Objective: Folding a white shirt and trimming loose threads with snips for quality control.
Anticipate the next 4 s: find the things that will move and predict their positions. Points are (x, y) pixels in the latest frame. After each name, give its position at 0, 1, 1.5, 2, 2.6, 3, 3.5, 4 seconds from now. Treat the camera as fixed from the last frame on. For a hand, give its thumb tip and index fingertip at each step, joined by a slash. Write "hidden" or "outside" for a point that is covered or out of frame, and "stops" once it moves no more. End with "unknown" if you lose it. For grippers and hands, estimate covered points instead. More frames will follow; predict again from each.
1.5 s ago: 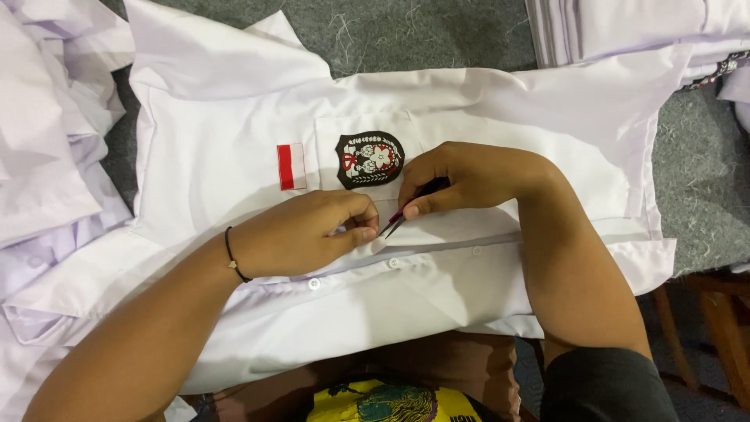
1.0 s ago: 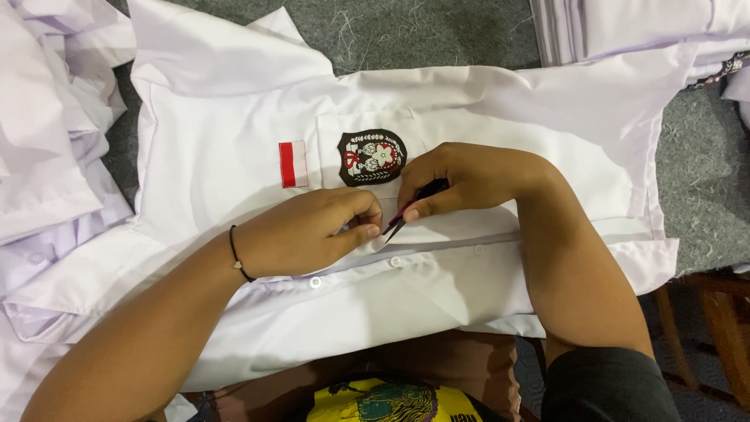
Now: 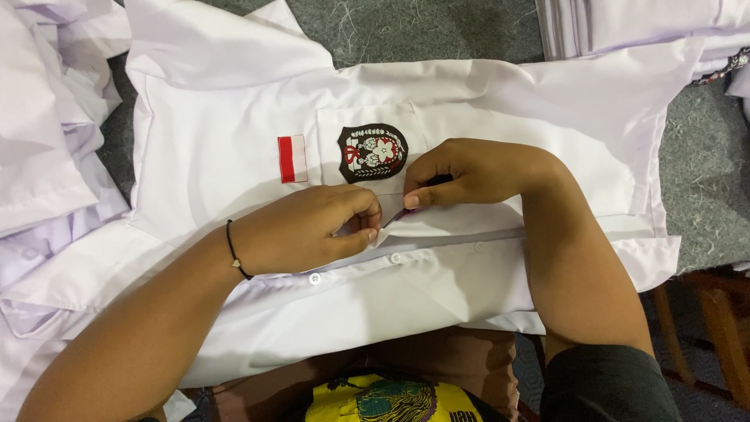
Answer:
black and pink thread snips: (404, 211) (412, 233) (415, 269) (413, 268) (410, 268) (405, 273) (430, 261) (415, 261)
left hand: (368, 236)/(366, 238) (372, 238)/(364, 241) (377, 250)/(367, 248) (373, 258)/(364, 255) (370, 261)/(361, 262) (366, 263)/(358, 261) (365, 235)/(363, 243) (366, 235)/(363, 241)
right hand: (407, 200)/(420, 214) (415, 219)/(439, 247) (421, 251)/(417, 286) (410, 282)/(414, 247) (413, 280)/(418, 252) (407, 275)/(409, 261) (423, 265)/(425, 235) (411, 265)/(404, 239)

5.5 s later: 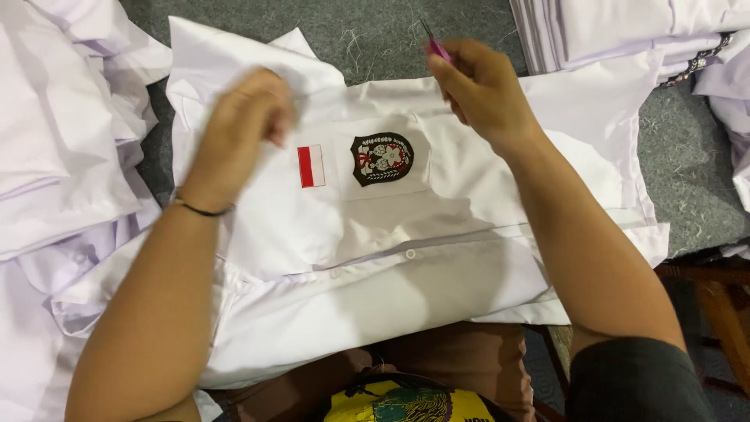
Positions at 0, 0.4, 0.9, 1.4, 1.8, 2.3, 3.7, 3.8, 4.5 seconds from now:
white uniform shirt with badge and flag patch: (388, 216) (388, 216) (388, 216) (387, 214) (386, 216) (384, 219) (375, 232) stops
black and pink thread snips: (439, 49) (414, 19) (412, 42) (417, 31) (392, 32) (385, 56) stops
left hand: (274, 98)/(285, 117) (125, 24)/(128, 19) (155, 36)/(149, 12) (200, 63)/(170, 35) (210, 76)/(163, 24) (252, 328)/(245, 253) (235, 317)/(195, 258) (228, 310)/(190, 259) (216, 302)/(215, 286)
right hand: (428, 56)/(439, 80) (402, 26)/(405, 23) (403, 47)/(409, 18) (410, 51)/(419, 0) (413, 61)/(401, 11) (325, 259)/(305, 240) (229, 291)/(224, 264) (236, 270)/(233, 263) (234, 275)/(232, 269)

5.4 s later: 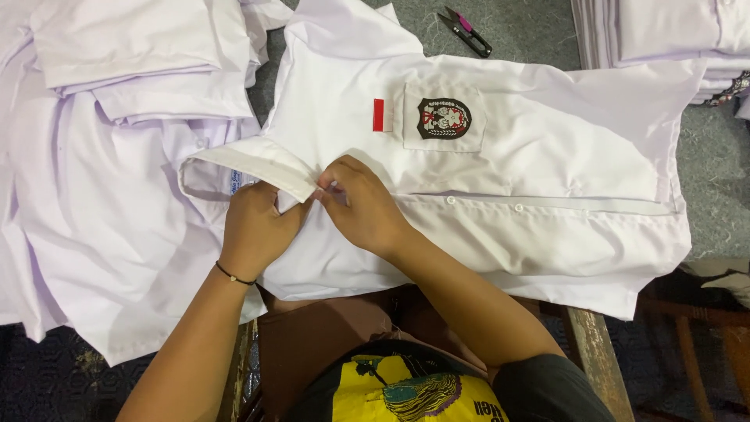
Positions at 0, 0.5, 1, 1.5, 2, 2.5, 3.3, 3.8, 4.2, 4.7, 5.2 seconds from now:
left hand: (302, 194)/(295, 195) (296, 196)/(295, 197) (300, 188)/(301, 198) (297, 191)/(292, 204) (293, 205)/(257, 133) (288, 176)/(299, 189) (284, 182)/(304, 186) (277, 188)/(300, 191) (296, 173)/(304, 175) (299, 179)/(307, 185) (291, 176)/(304, 179)
right hand: (322, 191)/(323, 188) (321, 182)/(319, 181) (311, 188)/(314, 183) (312, 189)/(310, 182) (322, 187)/(316, 184) (328, 186)/(322, 184) (333, 189)/(325, 188) (336, 189)/(319, 186) (320, 189)/(320, 166) (326, 194)/(325, 161) (321, 191)/(324, 156)

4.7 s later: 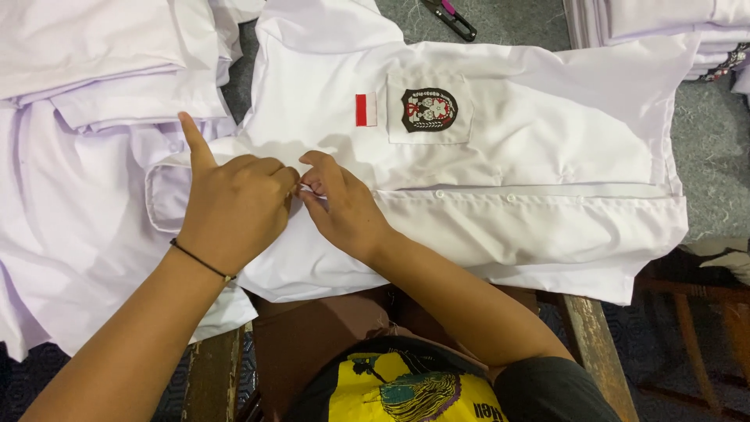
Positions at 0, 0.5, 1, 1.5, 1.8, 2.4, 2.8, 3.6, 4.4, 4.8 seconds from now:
left hand: (276, 181)/(285, 187) (268, 179)/(282, 181) (276, 170)/(277, 188) (281, 178)/(280, 188) (251, 174)/(285, 188) (256, 205)/(279, 193) (344, 213)/(346, 189) (367, 234)/(374, 215) stops
right hand: (307, 195)/(302, 161) (300, 192)/(300, 156) (302, 188)/(299, 145) (303, 190)/(294, 159) (306, 193)/(301, 181) (357, 198)/(356, 192) (403, 192)/(389, 179) (383, 183)/(377, 174) (375, 192)/(377, 189) (373, 192)/(380, 193)

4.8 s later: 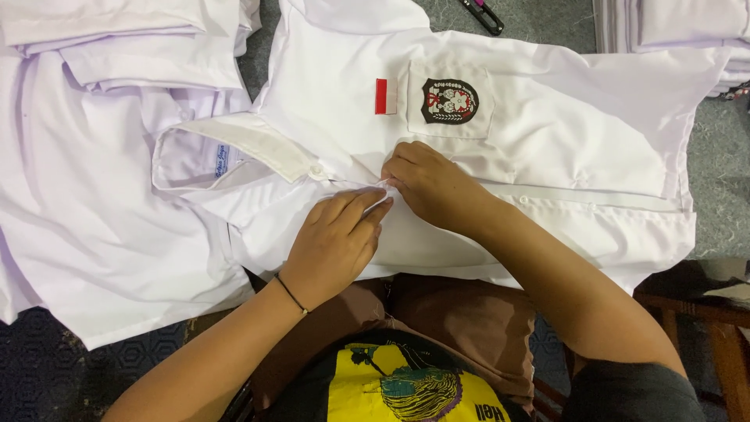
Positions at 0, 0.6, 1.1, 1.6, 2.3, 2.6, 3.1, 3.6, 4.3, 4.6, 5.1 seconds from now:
left hand: (381, 224)/(389, 203) (380, 224)/(390, 205) (381, 187)/(386, 173) (377, 181)/(375, 183) (376, 181)/(373, 183) (376, 179)/(374, 184) (377, 177)/(380, 181) (380, 175)/(373, 183) (375, 178)/(377, 185) (377, 179)/(381, 183) (383, 189)/(386, 190)
right hand: (388, 181)/(395, 183) (386, 191)/(392, 182) (392, 183)/(397, 176) (395, 183)/(394, 180) (389, 181)/(388, 176) (387, 180)/(388, 175) (393, 179)/(395, 174) (395, 180)/(406, 185) (402, 178)/(404, 189) (409, 180)/(412, 189) (410, 188)/(408, 189)

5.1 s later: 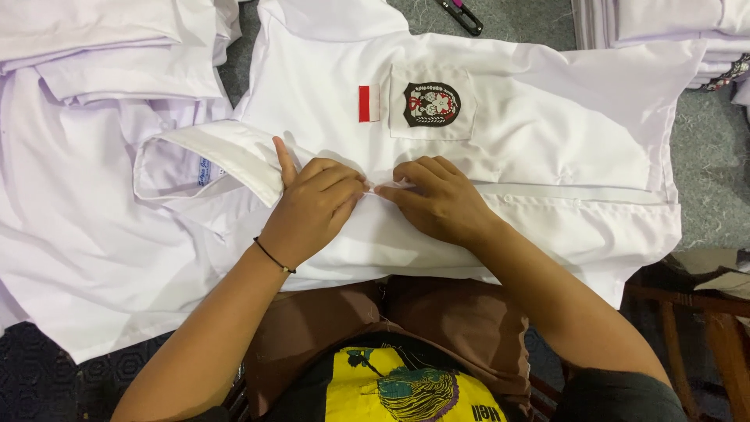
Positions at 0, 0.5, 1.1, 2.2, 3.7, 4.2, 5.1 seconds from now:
left hand: (363, 193)/(367, 194) (361, 192)/(367, 201) (348, 193)/(347, 190) (418, 200)/(423, 178) (427, 188)/(431, 183) (426, 190)/(433, 184) (432, 190)/(439, 189)
right hand: (392, 191)/(390, 192) (389, 197)/(385, 193) (395, 196)/(383, 194) (458, 186)/(456, 184) (442, 196)/(444, 192) (444, 197)/(445, 191) (449, 190)/(451, 194)

